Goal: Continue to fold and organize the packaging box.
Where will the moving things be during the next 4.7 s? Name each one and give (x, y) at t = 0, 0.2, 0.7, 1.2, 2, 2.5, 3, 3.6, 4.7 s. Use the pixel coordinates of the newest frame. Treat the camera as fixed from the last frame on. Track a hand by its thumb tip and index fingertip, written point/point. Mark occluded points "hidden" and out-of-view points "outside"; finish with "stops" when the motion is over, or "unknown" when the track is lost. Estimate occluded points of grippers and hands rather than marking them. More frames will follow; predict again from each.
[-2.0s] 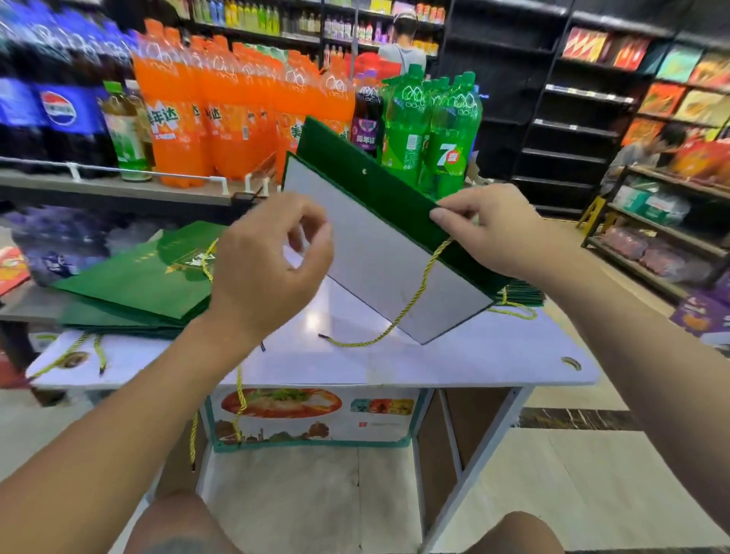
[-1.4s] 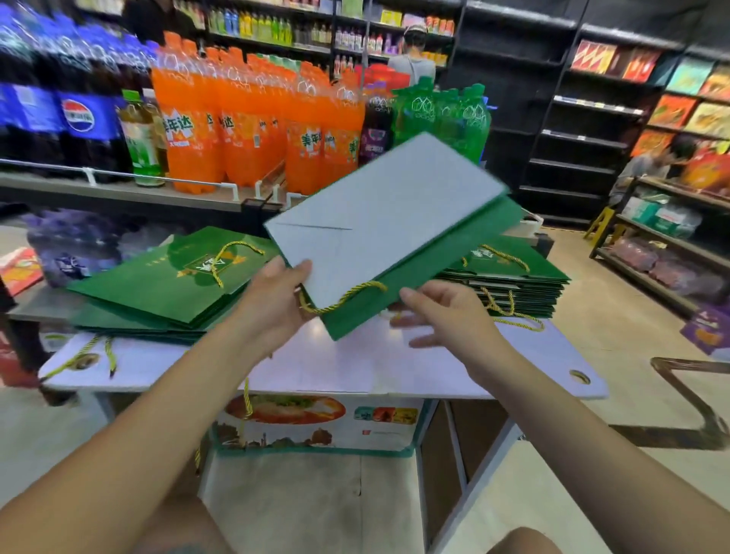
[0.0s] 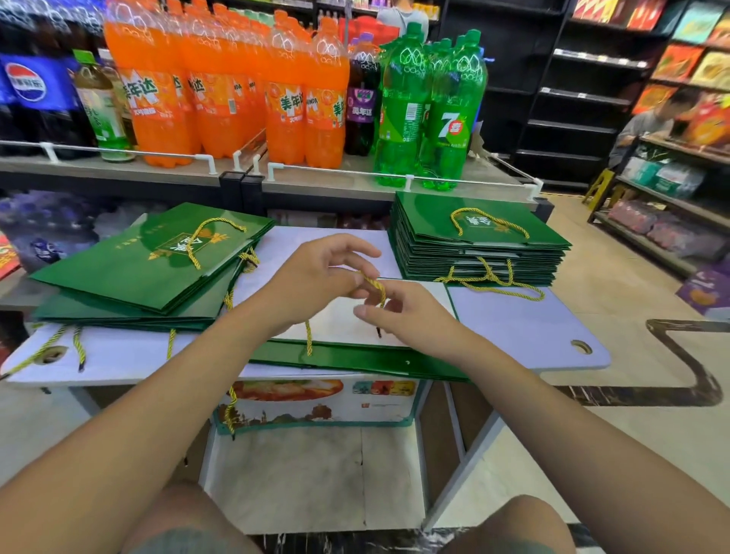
left hand: (351, 278)/(374, 258) (352, 263)/(373, 264) (387, 376)/(400, 339) (387, 365)/(398, 337) (382, 343)/(395, 333) (384, 346)/(397, 334) (388, 358)/(395, 322) (361, 365)/(339, 293) (358, 368)/(332, 303)
right hand: (356, 308)/(353, 308) (382, 296)/(376, 313) (418, 344)/(416, 337) (408, 351)/(407, 347) (430, 319)/(438, 341) (410, 351)/(403, 364) (410, 318)/(421, 351) (382, 296)/(384, 296) (339, 287)/(367, 310)

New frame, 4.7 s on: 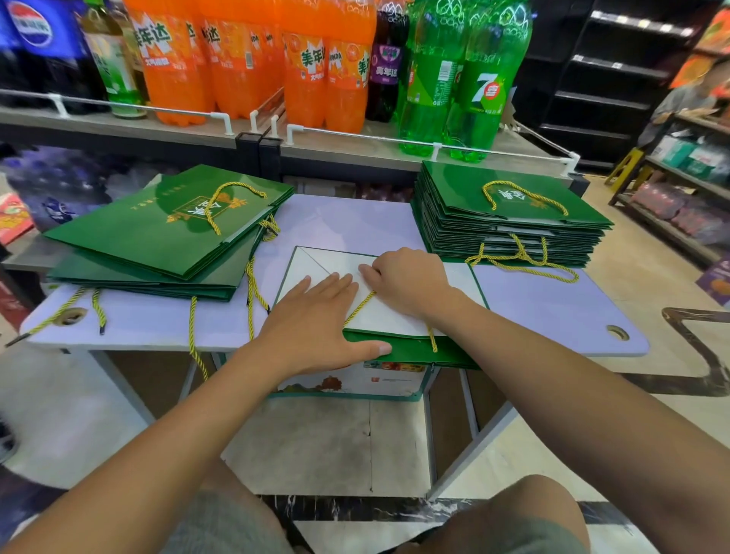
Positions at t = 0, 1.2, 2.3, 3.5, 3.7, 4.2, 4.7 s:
green paper gift bag with yellow rope handles: (376, 308) (395, 245) (375, 309) (383, 293) (402, 249) (474, 80) (530, 145)
left hand: (387, 345)/(356, 276) (332, 196)/(319, 182) (358, 300)/(346, 260) (312, 269)/(316, 231) (290, 223)/(268, 179) (345, 110)/(351, 93) (454, 149)/(439, 171)
right hand: (363, 259)/(392, 285) (466, 208)/(455, 202) (396, 302)/(412, 263) (472, 267)/(482, 234) (512, 226)/(529, 184) (579, 81)/(617, 47) (594, 157)/(613, 136)

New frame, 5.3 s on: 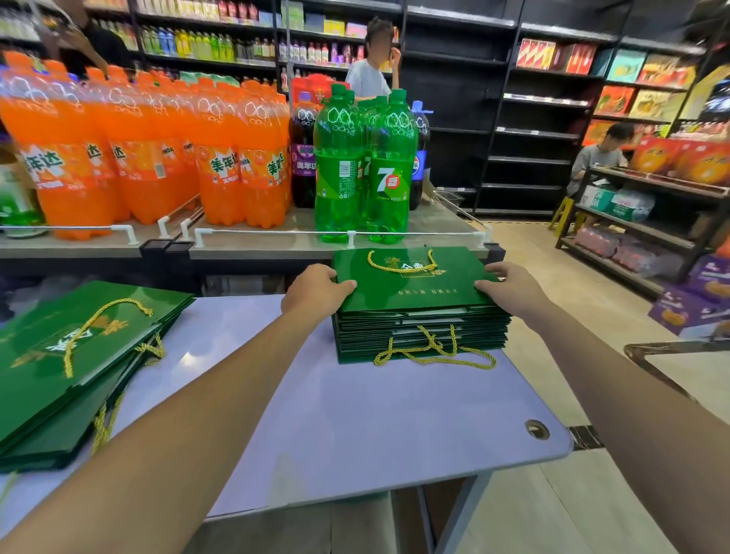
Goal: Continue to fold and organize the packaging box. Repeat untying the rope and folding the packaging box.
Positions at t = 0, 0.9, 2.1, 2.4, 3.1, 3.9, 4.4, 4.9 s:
green paper gift bag with yellow rope handles: (413, 278) (393, 298) stops
green paper gift bag with yellow rope handles: (63, 348) (72, 349) (251, 419) (252, 417) (256, 434) (251, 432) (227, 355) (272, 231)
left hand: (352, 279)/(340, 295) (112, 382)/(99, 340) (179, 543)/(218, 450) (164, 540)/(195, 423) outside/(197, 432) (139, 550)/(187, 461) (98, 393)/(94, 325) (161, 341)/(166, 338)
right hand: (474, 281)/(485, 267) (250, 398)/(251, 369) (315, 502)/(319, 480) (263, 437)/(274, 408) (212, 389)/(255, 409) (180, 424)/(215, 419) (206, 374)/(237, 377) (270, 257)/(269, 290)

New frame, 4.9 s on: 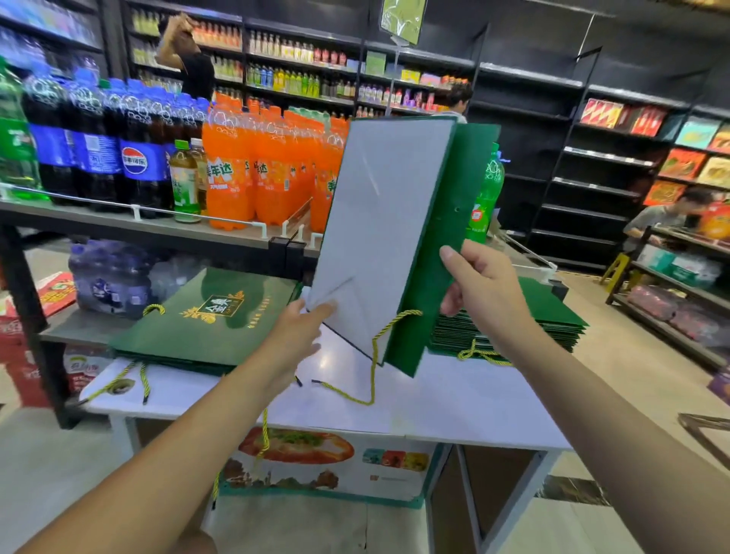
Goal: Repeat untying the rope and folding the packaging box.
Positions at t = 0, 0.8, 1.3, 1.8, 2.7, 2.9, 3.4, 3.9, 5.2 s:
green paper gift bag with yellow rope handles: (399, 240) (358, 341) (352, 360) (355, 364) (354, 361) (354, 361) (352, 363) (351, 365) (360, 365)
left hand: (336, 301)/(327, 303) (297, 304)/(305, 298) (296, 319)/(278, 314) (261, 398)/(235, 401) (385, 340)/(386, 328) (381, 333)/(390, 345) (385, 406)/(389, 381) (383, 404)/(389, 383) (379, 383)/(374, 391)
right hand: (444, 251)/(439, 271) (387, 376)/(381, 348) (369, 391)/(364, 365) (371, 392)/(364, 368) (382, 378)/(381, 386) (398, 358)/(394, 358) (403, 384)/(408, 384) (403, 390)/(410, 391) (405, 390)/(403, 407)

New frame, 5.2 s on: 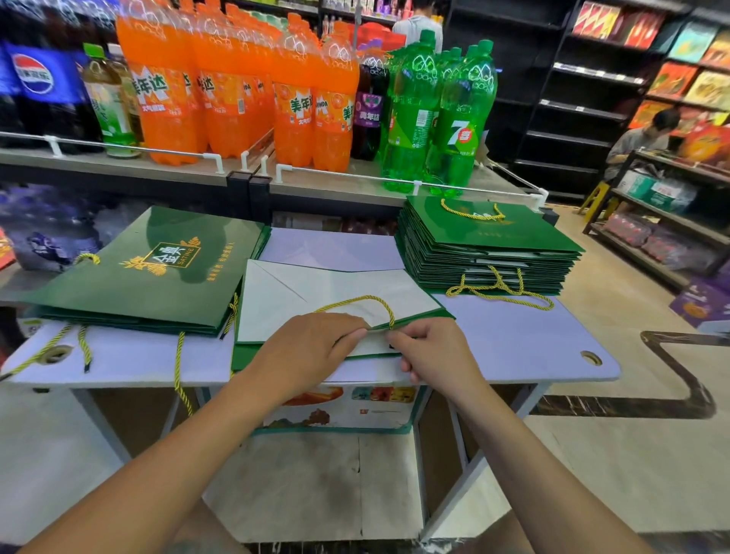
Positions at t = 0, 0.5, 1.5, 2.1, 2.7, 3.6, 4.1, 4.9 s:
green paper gift bag with yellow rope handles: (340, 311) (331, 305) (343, 306) (339, 308) (338, 319) (399, 141) (362, 326) (362, 340)
left hand: (362, 329)/(358, 337) (362, 320)/(366, 318) (372, 294)/(361, 294) (354, 289)/(356, 278) (288, 341)/(299, 302) (313, 236)/(323, 211) (273, 302)/(287, 297) (346, 332)/(339, 298)
right hand: (391, 333)/(390, 352) (406, 313)/(411, 347) (349, 376)/(354, 326) (350, 374)/(354, 325) (401, 344)/(379, 324) (414, 246)/(399, 265) (454, 294)/(458, 334) (361, 343)/(371, 303)

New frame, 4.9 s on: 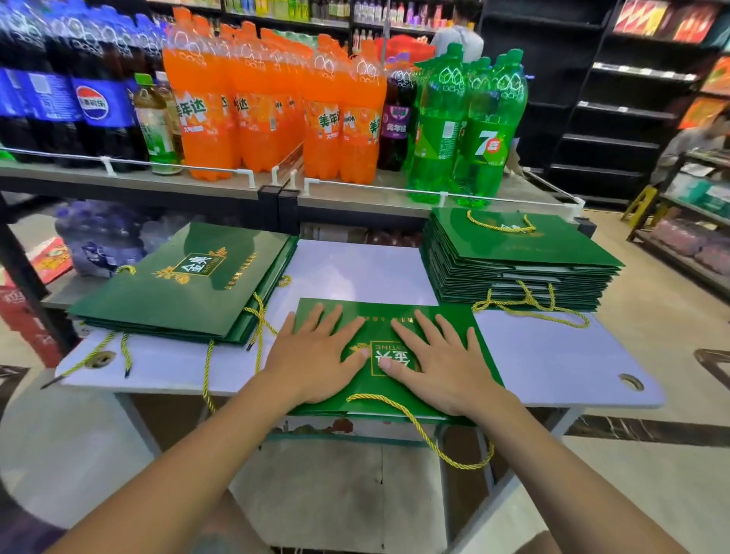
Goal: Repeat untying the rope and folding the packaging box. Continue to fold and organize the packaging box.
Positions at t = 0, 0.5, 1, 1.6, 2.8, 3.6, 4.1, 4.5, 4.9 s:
green paper gift bag with yellow rope handles: (382, 356) (387, 358) (393, 351) (438, 198) (517, 232) (524, 229) stops
green paper gift bag with yellow rope handles: (188, 276) (188, 276) (188, 276) (188, 276) (188, 276) (188, 276) (203, 281) (294, 295) (336, 311)
left hand: (367, 347)/(361, 312) (366, 347)/(359, 310) (347, 335)/(338, 292) (330, 237)/(340, 225) (463, 234)/(449, 245) (335, 262)/(336, 230) (259, 308)/(238, 276) (268, 319)/(279, 310) (309, 327)/(331, 329)
right hand: (382, 358)/(393, 318) (385, 356)/(397, 318) (461, 327)/(481, 302) (560, 178)/(566, 157) (603, 251)/(594, 245) (404, 282)/(396, 261) (357, 315)/(350, 309) (357, 301)/(350, 289) (379, 333)/(379, 325)

